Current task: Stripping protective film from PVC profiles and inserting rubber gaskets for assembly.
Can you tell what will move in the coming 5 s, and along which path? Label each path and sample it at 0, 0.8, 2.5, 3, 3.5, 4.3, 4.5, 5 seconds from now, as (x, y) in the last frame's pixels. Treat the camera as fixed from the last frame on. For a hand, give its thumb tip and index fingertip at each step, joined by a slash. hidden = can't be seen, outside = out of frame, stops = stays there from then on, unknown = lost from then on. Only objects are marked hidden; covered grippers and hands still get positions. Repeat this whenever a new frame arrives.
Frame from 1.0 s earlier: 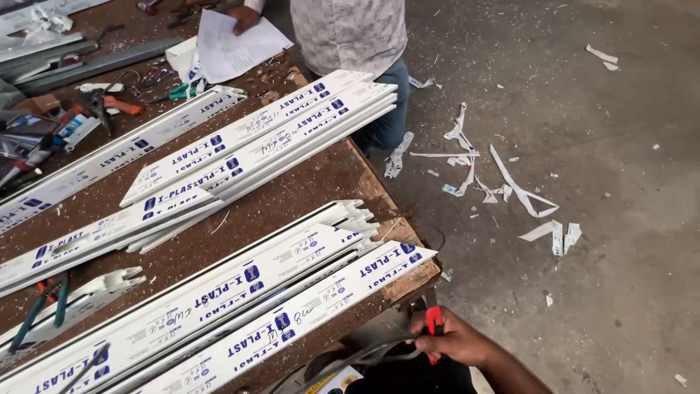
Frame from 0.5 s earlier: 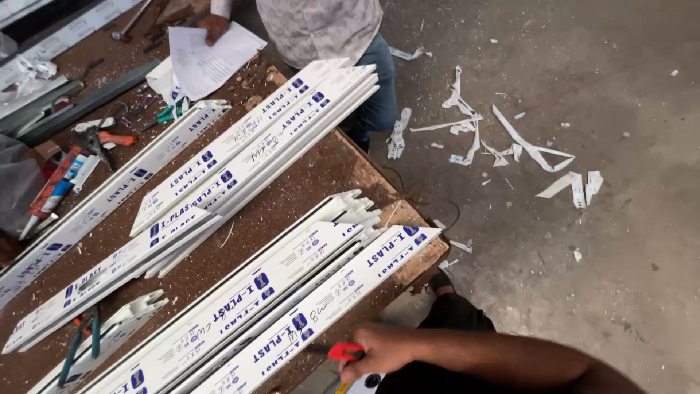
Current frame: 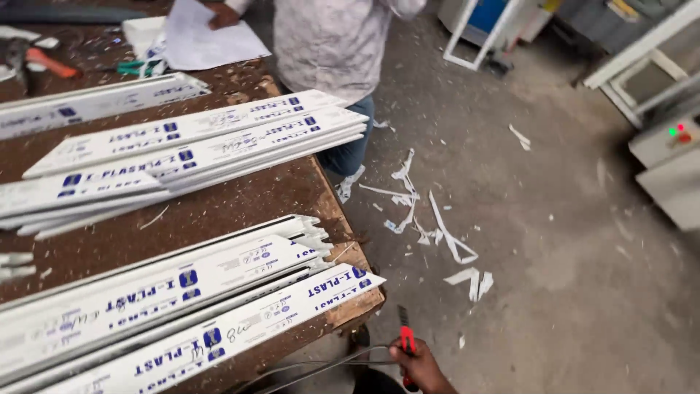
red utility knife: (407, 341) hidden (375, 299) hidden hidden (431, 281) (424, 264) (400, 234)
long grey rubber gasket strip: (341, 362) hidden (316, 300) (296, 268) (299, 240) (304, 273) (318, 252) (373, 247)
left hand: (197, 372)/(206, 375) (388, 261)/(396, 253) (277, 274)/(295, 275) (166, 217)/(194, 222) (336, 226)/(338, 229) (296, 241)/(310, 249) (339, 237)/(346, 243) (350, 253)/(337, 234)

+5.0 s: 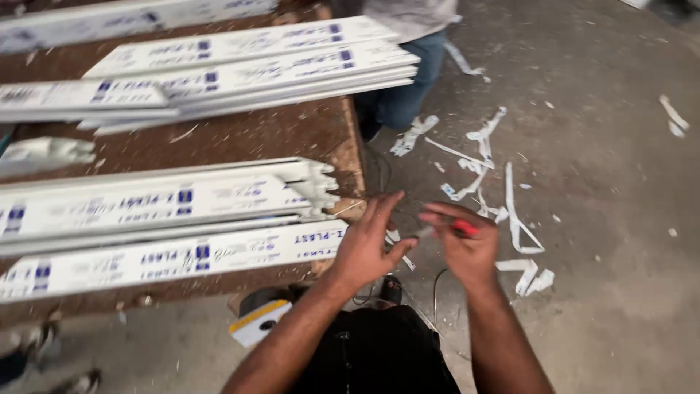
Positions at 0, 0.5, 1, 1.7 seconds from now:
red utility knife: (463, 227) (481, 260) (412, 263) (405, 249)
long grey rubber gasket strip: (424, 233) (418, 291) (391, 300) (401, 310)
white mitred I-PLAST PVC profile: (180, 258) (180, 258) (200, 260) (200, 273)
left hand: (394, 231)/(385, 206) (245, 224)/(231, 196) (292, 268)/(289, 249) (290, 272)/(297, 252)
right hand: (439, 222)/(433, 208) (453, 258)/(463, 260) (391, 266)/(398, 266) (383, 252)/(384, 253)

